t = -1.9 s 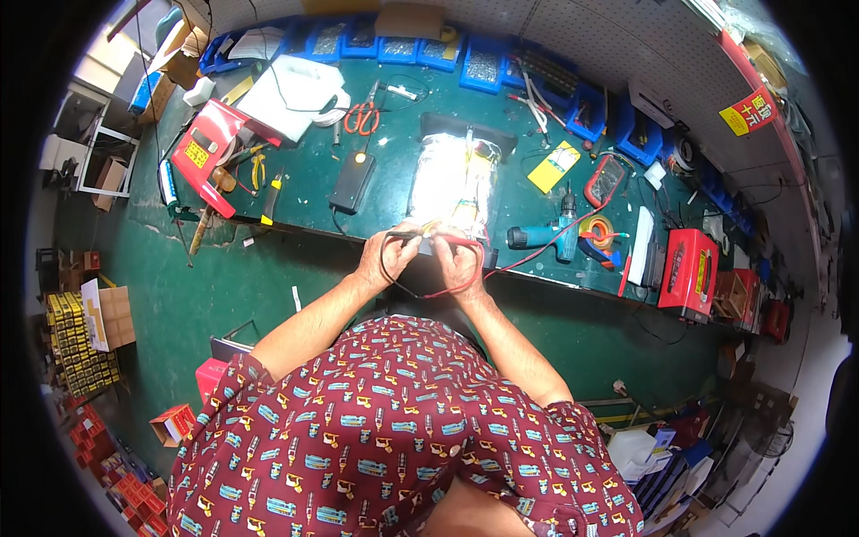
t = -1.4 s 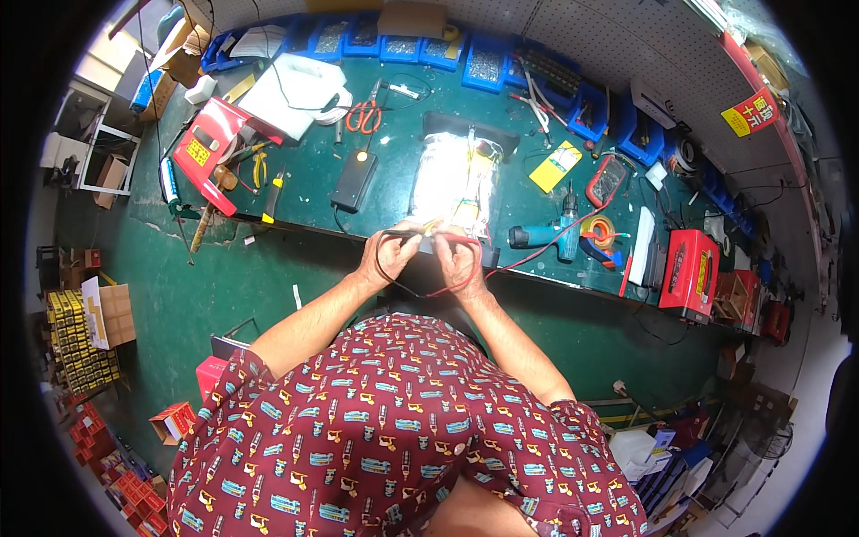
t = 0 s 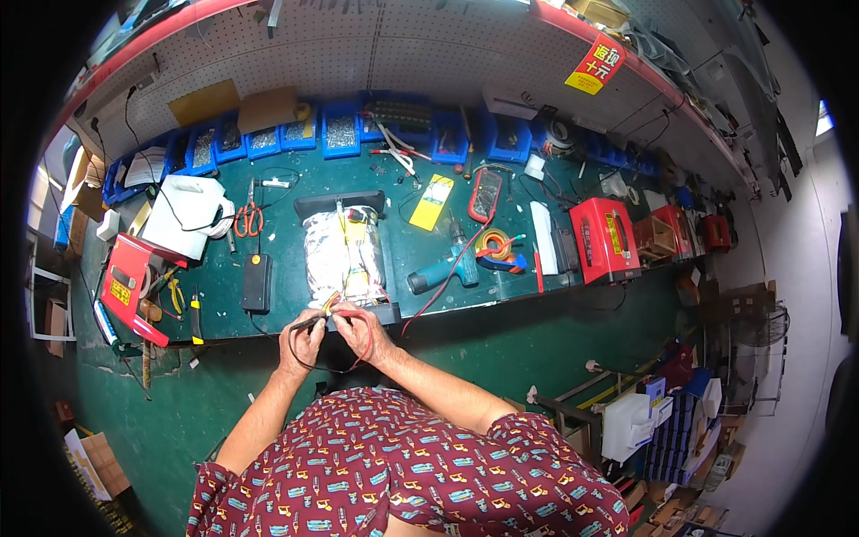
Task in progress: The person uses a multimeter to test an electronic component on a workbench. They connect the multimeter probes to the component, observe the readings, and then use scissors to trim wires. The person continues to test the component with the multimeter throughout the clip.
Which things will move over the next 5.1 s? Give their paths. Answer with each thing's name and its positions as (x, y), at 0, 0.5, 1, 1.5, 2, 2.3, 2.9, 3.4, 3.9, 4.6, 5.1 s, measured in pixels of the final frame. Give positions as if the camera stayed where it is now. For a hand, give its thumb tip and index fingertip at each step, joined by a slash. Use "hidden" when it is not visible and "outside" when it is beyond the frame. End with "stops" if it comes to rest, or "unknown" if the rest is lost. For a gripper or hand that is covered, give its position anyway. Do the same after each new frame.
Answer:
red multimeter probe: (346, 314) (351, 309) (360, 307) (359, 308) (359, 307) (358, 307) (346, 314) (347, 313) (356, 308) (381, 320) (368, 320)
black multimeter probe: (305, 324) (309, 322) (314, 319) (313, 319) (307, 321) (312, 320) (308, 322) (307, 323) (305, 327) (368, 322) (352, 336)
left hand: (320, 323)/(320, 315) (320, 320)/(320, 316) (326, 320)/(325, 312) (326, 320)/(325, 310) (323, 320)/(325, 311) (325, 321)/(326, 313) (320, 321)/(321, 313) (320, 321)/(321, 314) (318, 324)/(319, 315) (374, 334)/(373, 332) (341, 331)/(345, 321)
right hand: (338, 319)/(336, 312) (339, 316)/(337, 311) (346, 314)/(343, 306) (346, 315)/(344, 305) (344, 312)/(342, 305) (343, 315)/(341, 310) (339, 319)/(337, 311) (338, 318)/(337, 311) (342, 313)/(340, 307) (366, 323)/(359, 311) (361, 328)/(358, 316)

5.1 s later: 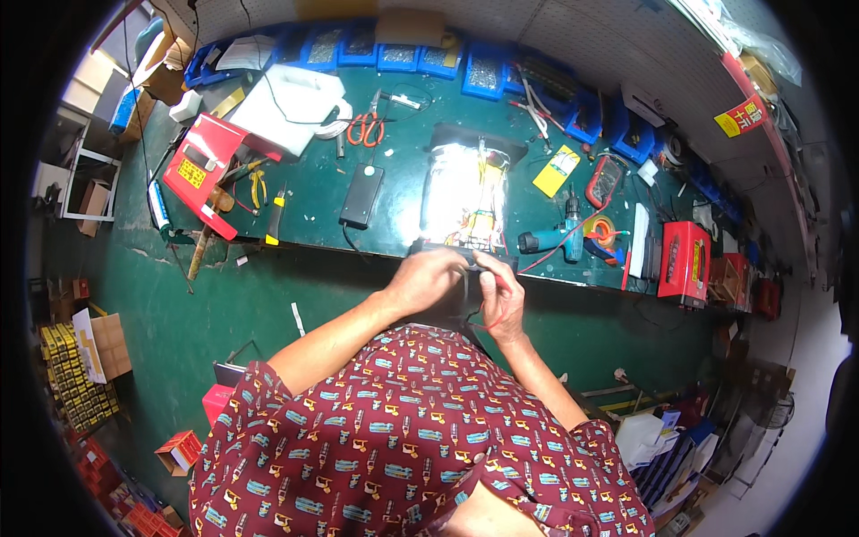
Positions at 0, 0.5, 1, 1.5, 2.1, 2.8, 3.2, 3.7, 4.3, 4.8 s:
red multimeter probe: (491, 267) (510, 262) (491, 252) (486, 248) (484, 251) (481, 252) (480, 249) (480, 250) (477, 252) (473, 259)
black multimeter probe: (466, 278) (436, 242) (426, 260) (417, 258) (403, 266) (409, 265) (412, 265) (412, 265) (416, 263) (418, 256)
connector with coloured wires: (454, 238) (463, 218) (448, 238) (446, 239) (444, 241) stops
left hand: (456, 270)/(464, 261) (462, 215)/(461, 210) (435, 253)/(437, 243) (428, 251)/(434, 239) (426, 260)/(426, 248) (429, 263)/(430, 250) (431, 261)/(431, 251) (431, 260)/(431, 248) (433, 260)/(434, 248) (436, 252)/(422, 252)
right hand: (483, 273)/(480, 260) (510, 258)/(501, 245) (466, 249)/(466, 243) (455, 249)/(457, 244) (454, 255)/(454, 247) (453, 253)/(455, 248) (454, 251)/(455, 245) (454, 252)/(455, 245) (453, 254)/(453, 245) (440, 256)/(447, 250)

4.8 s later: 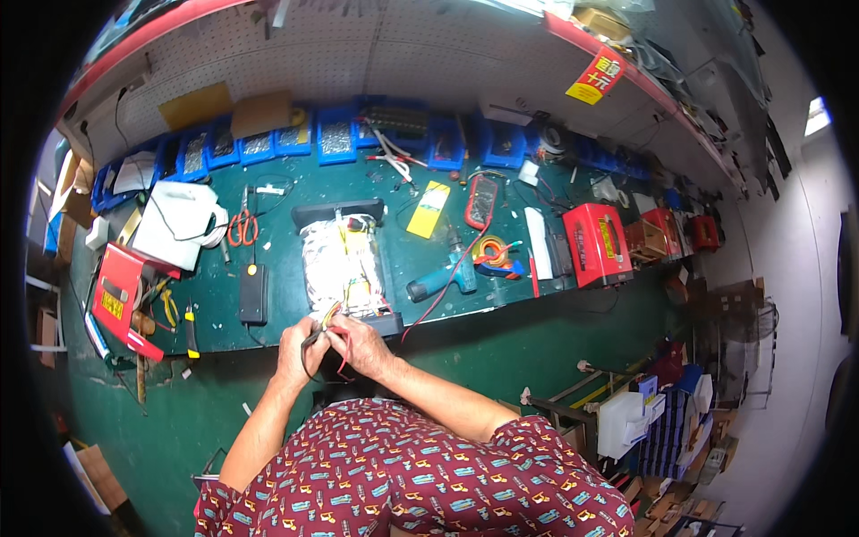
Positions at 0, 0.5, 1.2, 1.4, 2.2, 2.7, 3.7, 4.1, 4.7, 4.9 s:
red multimeter probe: (341, 336) (339, 335) (364, 344) (402, 320) (473, 242) (474, 234) stops
black multimeter probe: (311, 340) (309, 338) (347, 337) (386, 331) (473, 247) hidden hidden hidden hidden hidden
black power adapter: (252, 294) (252, 294) (252, 294) (252, 294) (252, 294) (254, 290) (224, 300) (224, 300) (230, 297) (221, 296)
left hand: (326, 331)/(315, 334) (322, 332)/(312, 333) (356, 342)/(344, 350) (386, 352)/(370, 346) (272, 346)/(244, 336) (273, 317)/(237, 295) (341, 304)/(340, 284) (289, 313)/(275, 289) (250, 315)/(218, 293) (246, 314)/(218, 290)
right hand: (330, 334)/(335, 326) (329, 336)/(333, 327) (353, 329)/(345, 322) (392, 309)/(389, 311) (471, 258)/(475, 247) (377, 353)/(376, 351) (386, 299)/(393, 297) (382, 299)/(391, 300) (393, 298)/(403, 301) (402, 297)/(411, 302)

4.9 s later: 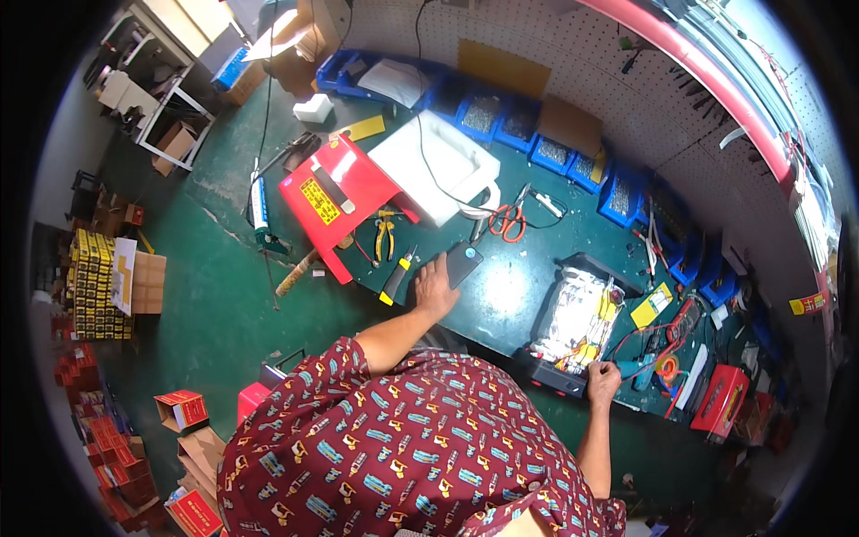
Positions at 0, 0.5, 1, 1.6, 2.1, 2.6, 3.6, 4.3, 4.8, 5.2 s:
orange-handled scissors: (510, 219) (510, 219) (511, 213) (494, 260) (548, 339) (558, 362) (579, 355) (579, 363) (580, 363) (564, 358)
black power adapter: (454, 268) (452, 260) (479, 275) stops
left hand: (456, 291)/(441, 253) (468, 277)/(474, 261) (503, 232)/(503, 219) (480, 264)/(479, 263) (531, 348)/(533, 338) (545, 355)/(538, 342) (566, 359)/(554, 359) (568, 368)/(556, 369) (564, 374)/(556, 374) (545, 365)/(534, 363)
right hand: (595, 363)/(597, 370) (594, 366)/(597, 373) (586, 369)/(590, 368) (578, 364)/(580, 361) stops

